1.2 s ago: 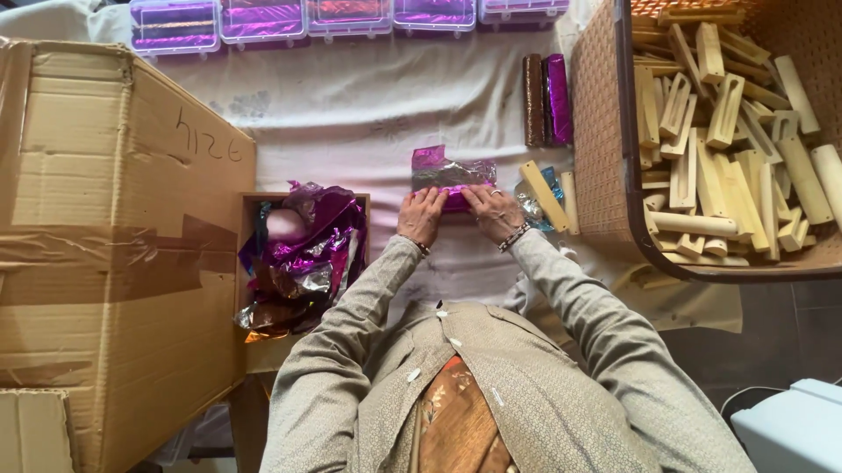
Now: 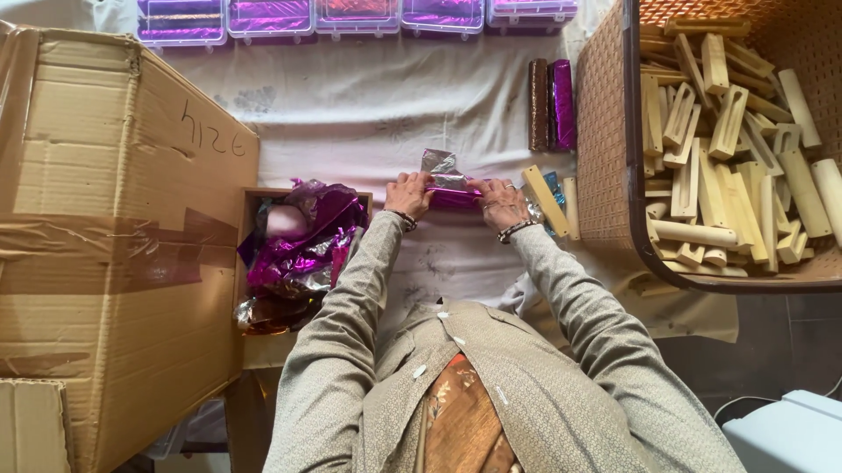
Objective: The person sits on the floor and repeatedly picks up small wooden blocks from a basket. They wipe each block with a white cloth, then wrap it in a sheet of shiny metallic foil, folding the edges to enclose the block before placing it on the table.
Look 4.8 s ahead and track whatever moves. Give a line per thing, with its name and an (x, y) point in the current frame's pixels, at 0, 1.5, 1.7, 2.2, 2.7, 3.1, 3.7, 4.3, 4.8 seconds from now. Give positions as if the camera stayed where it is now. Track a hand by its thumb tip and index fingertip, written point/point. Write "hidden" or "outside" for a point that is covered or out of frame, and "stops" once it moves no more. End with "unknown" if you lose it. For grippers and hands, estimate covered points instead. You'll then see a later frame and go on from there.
left hand: (433, 193)/(434, 182) (438, 211)/(435, 190) (434, 207)/(436, 191) (437, 194)/(437, 175) (438, 203)/(435, 185) (436, 189)/(434, 180) (416, 169)/(416, 159) (448, 201)/(451, 191) (443, 191)/(436, 192)
right hand: (478, 200)/(470, 186) (480, 216)/(471, 191) (480, 215)/(472, 195) (479, 204)/(472, 188) (481, 210)/(472, 193) (480, 194)/(476, 185) (475, 211)/(473, 190) (479, 212)/(465, 206) (460, 230)/(469, 190)

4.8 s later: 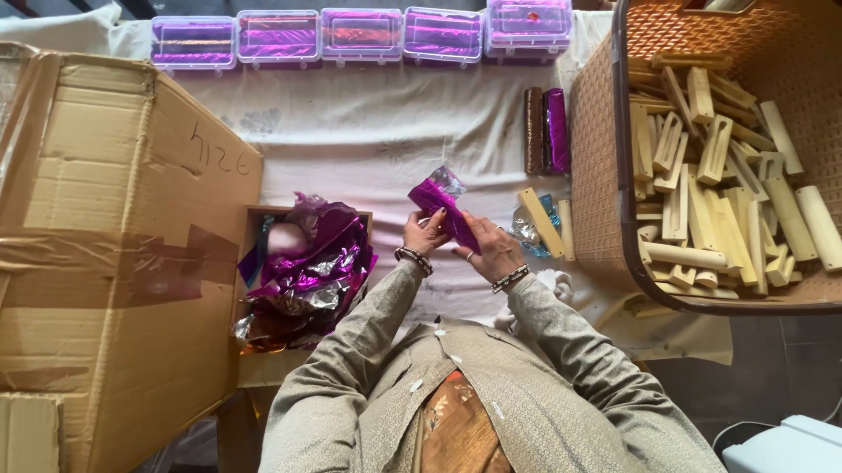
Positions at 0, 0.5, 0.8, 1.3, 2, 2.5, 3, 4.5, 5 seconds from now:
purple foil-wrapped block: (449, 214) (454, 221) (506, 163) (551, 123) (542, 129) (471, 239) (451, 231) (462, 235) (456, 238)
left hand: (440, 209)/(433, 210) (425, 191)/(420, 178) (418, 202)/(413, 196) (427, 220)/(428, 213) (431, 221)/(431, 213) (434, 238)/(442, 187) (434, 230)/(434, 225) (432, 241)/(432, 225) (425, 233)/(428, 227)
right hand: (456, 247)/(465, 208) (478, 237)/(468, 216) (515, 183)/(508, 172) (555, 135)/(546, 138) (560, 140)/(548, 147) (500, 239)/(486, 242) (494, 226)/(479, 227) (492, 232)/(489, 223) (491, 234)/(485, 225)

